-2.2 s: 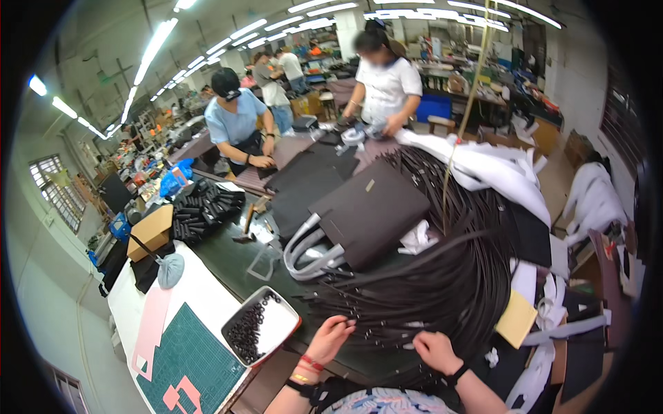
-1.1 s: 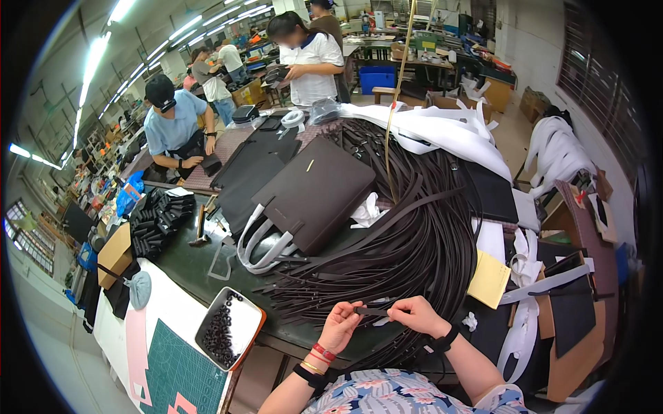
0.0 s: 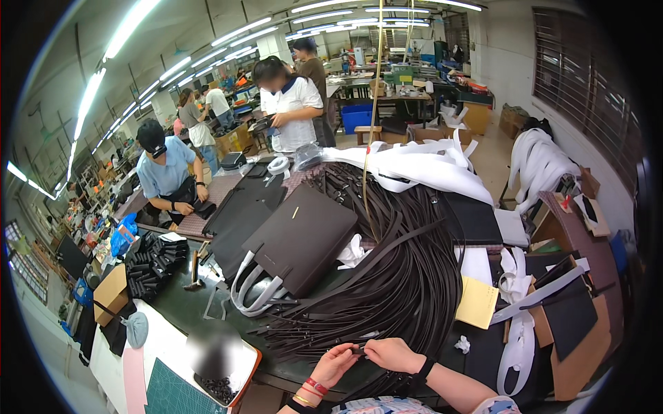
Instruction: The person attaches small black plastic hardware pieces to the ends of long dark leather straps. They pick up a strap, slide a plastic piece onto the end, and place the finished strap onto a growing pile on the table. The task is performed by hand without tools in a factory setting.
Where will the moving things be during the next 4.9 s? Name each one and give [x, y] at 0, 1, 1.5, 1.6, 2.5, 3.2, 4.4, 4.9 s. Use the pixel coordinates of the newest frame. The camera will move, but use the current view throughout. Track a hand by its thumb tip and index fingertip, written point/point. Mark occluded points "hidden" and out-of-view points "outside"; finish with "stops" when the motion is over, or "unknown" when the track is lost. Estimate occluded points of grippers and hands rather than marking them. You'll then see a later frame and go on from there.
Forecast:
long dark leather strap: [362, 350] [366, 344] [367, 339] [370, 338] [376, 339] [382, 336] [356, 376] [363, 365]
small black plastic loop: [357, 350] [356, 343] [365, 337] [369, 336] [373, 337] [372, 336] [352, 378] hidden
left hand: [348, 351]/[354, 346] [352, 345]/[352, 334] [364, 340]/[365, 332] [362, 337]/[367, 332] [368, 335]/[375, 341] [364, 334]/[373, 338] [357, 387]/[354, 379] [356, 367]/[348, 375]
right hand: [367, 352]/[368, 350] [373, 348]/[376, 346] [369, 344]/[372, 340] [370, 344]/[372, 337] [373, 343]/[374, 337] [375, 342]/[375, 333] [369, 381]/[370, 377] [369, 369]/[371, 362]

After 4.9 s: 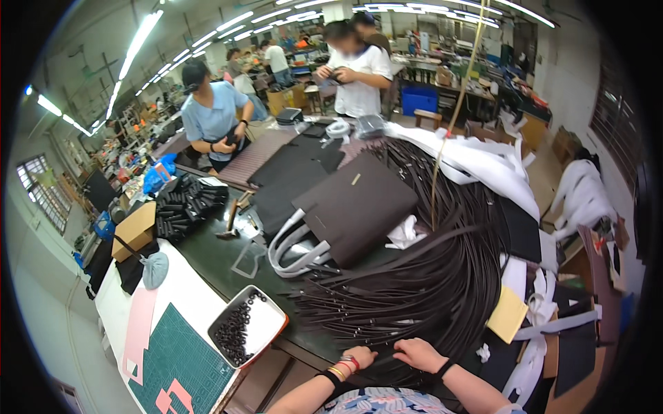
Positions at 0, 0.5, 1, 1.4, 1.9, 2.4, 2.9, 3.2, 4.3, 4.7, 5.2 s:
small black plastic loop: hidden hidden hidden hidden hidden [354, 327] [372, 343] [375, 347] [394, 343] stops
left hand: [377, 351]/[366, 358] [371, 327]/[363, 330] [262, 319]/[261, 315] [247, 318]/[248, 318] [253, 319]/[249, 317] [352, 335]/[349, 321] [368, 348]/[369, 334] [368, 350]/[370, 339] [388, 343]/[393, 338] [390, 339]/[393, 346] [390, 336]/[395, 343]
right hand: [395, 356]/[398, 350] [401, 345]/[403, 341] [398, 345]/[393, 342] [405, 340]/[401, 343] [401, 346]/[398, 346] [398, 343]/[397, 346] [400, 350]/[401, 352] stops

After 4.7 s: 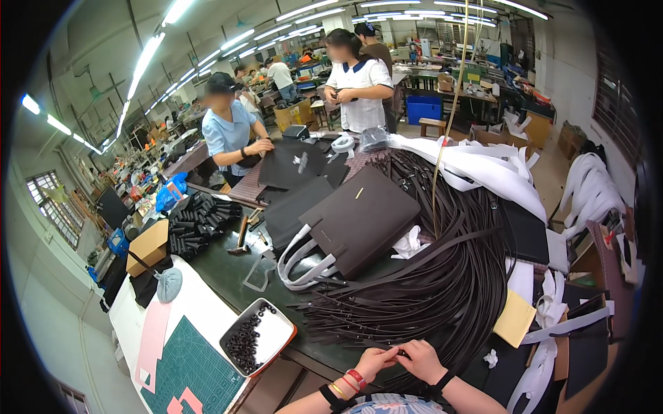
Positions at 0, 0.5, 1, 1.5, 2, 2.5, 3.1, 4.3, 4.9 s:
long dark leather strap: [403, 353] [407, 352] [410, 354] [415, 343] [410, 335] [410, 333] hidden hidden hidden
small black plastic loop: [400, 352] [400, 349] [402, 351] [383, 344] hidden hidden hidden hidden hidden
left hand: [395, 348]/[398, 355] [395, 345]/[400, 352] [394, 347]/[401, 353] [378, 339]/[380, 345] [380, 333]/[378, 337] [374, 333]/[380, 350] [393, 364]/[396, 370] [387, 373]/[384, 364] [366, 344]/[371, 335]
right hand: [398, 358]/[400, 350] [400, 357]/[405, 349] [405, 359]/[408, 347] [433, 354]/[435, 350] [435, 365]/[434, 361] [425, 372]/[422, 364] [432, 366]/[428, 350] [420, 363]/[422, 360] [425, 365]/[426, 363]

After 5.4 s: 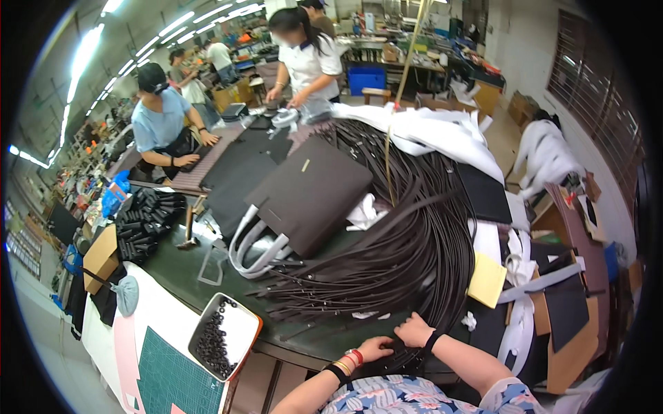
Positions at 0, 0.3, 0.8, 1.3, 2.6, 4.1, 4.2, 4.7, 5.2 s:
long dark leather strap: hidden [394, 343] [378, 333] [364, 342] [343, 332] [363, 343] [361, 343] [376, 340] [380, 336]
small black plastic loop: hidden hidden hidden hidden [292, 331] [357, 343] [357, 343] [372, 341] [374, 336]
left hand: [392, 352]/[392, 341] [395, 354]/[390, 343] [363, 341]/[360, 338] [355, 349]/[355, 346] [282, 336]/[285, 329] [361, 348]/[356, 343] [365, 346]/[361, 345] [374, 339]/[373, 345] [372, 336]/[374, 340]
right hand: [404, 339]/[402, 333] [405, 342]/[401, 337] [393, 330]/[393, 326] [372, 340]/[371, 337] [361, 339]/[361, 336] [364, 351]/[355, 340] [366, 351]/[357, 341] [375, 350]/[366, 341] [377, 344]/[374, 339]

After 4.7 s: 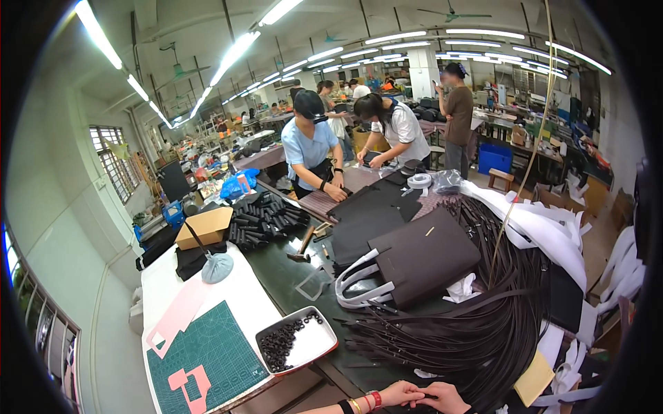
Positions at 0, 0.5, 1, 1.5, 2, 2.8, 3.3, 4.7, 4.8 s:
long dark leather strap: [425, 396] [430, 393] [431, 393] [423, 374] [400, 367] hidden hidden hidden hidden
small black plastic loop: [421, 395] [426, 391] [425, 391] [403, 373] hidden hidden hidden hidden hidden
long dark leather strap: hidden hidden hidden hidden hidden [409, 403] [411, 385] [414, 392] [416, 390]
small black plastic loop: hidden hidden hidden hidden hidden hidden [356, 354] [406, 390] [404, 389]
left hand: [422, 396]/[418, 401] [423, 392]/[422, 397] [421, 392]/[419, 397] [405, 376]/[398, 377] [364, 362]/[367, 356] [316, 329]/[317, 326] [349, 353]/[355, 351] [399, 391]/[403, 386] [398, 391]/[402, 387]
right hand: [421, 402]/[419, 392] [426, 397]/[426, 392] [426, 399]/[427, 392] [437, 388]/[437, 381] [432, 407]/[433, 401] [420, 408]/[421, 403] [419, 392]/[421, 383] [412, 396]/[417, 385] [417, 399]/[421, 390]

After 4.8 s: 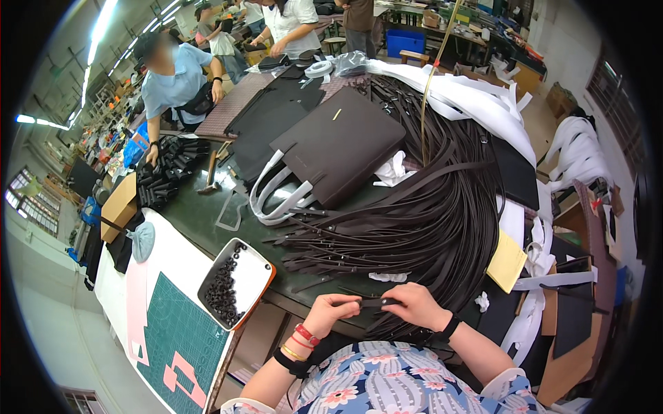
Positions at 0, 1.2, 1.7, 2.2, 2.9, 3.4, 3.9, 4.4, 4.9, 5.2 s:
long dark leather strap: [377, 302] [399, 288] [394, 284] [393, 295] [389, 280] hidden hidden hidden hidden hidden
small black plastic loop: [364, 303] [387, 283] [382, 280] hidden hidden hidden hidden hidden hidden hidden
long dark leather strap: hidden hidden hidden hidden hidden hidden hidden hidden [376, 316] [378, 292]
small black plastic loop: hidden hidden hidden hidden hidden hidden hidden [267, 264] [342, 287] [339, 291]
left hand: [357, 308]/[360, 301] [387, 286]/[383, 276] [382, 284]/[380, 278] [370, 308]/[375, 290] [357, 282]/[366, 270] [351, 311]/[363, 289] [271, 270]/[267, 264] [268, 268]/[266, 265] [335, 290]/[341, 282] [332, 295]/[338, 286]
right hand: [382, 313]/[383, 301] [391, 297]/[391, 287] [393, 289]/[395, 277] [417, 297]/[417, 294] [404, 314]/[411, 309] [402, 316]/[401, 309] [401, 312]/[397, 309] [394, 320]/[395, 314] [393, 323]/[391, 319] [392, 301]/[392, 298]

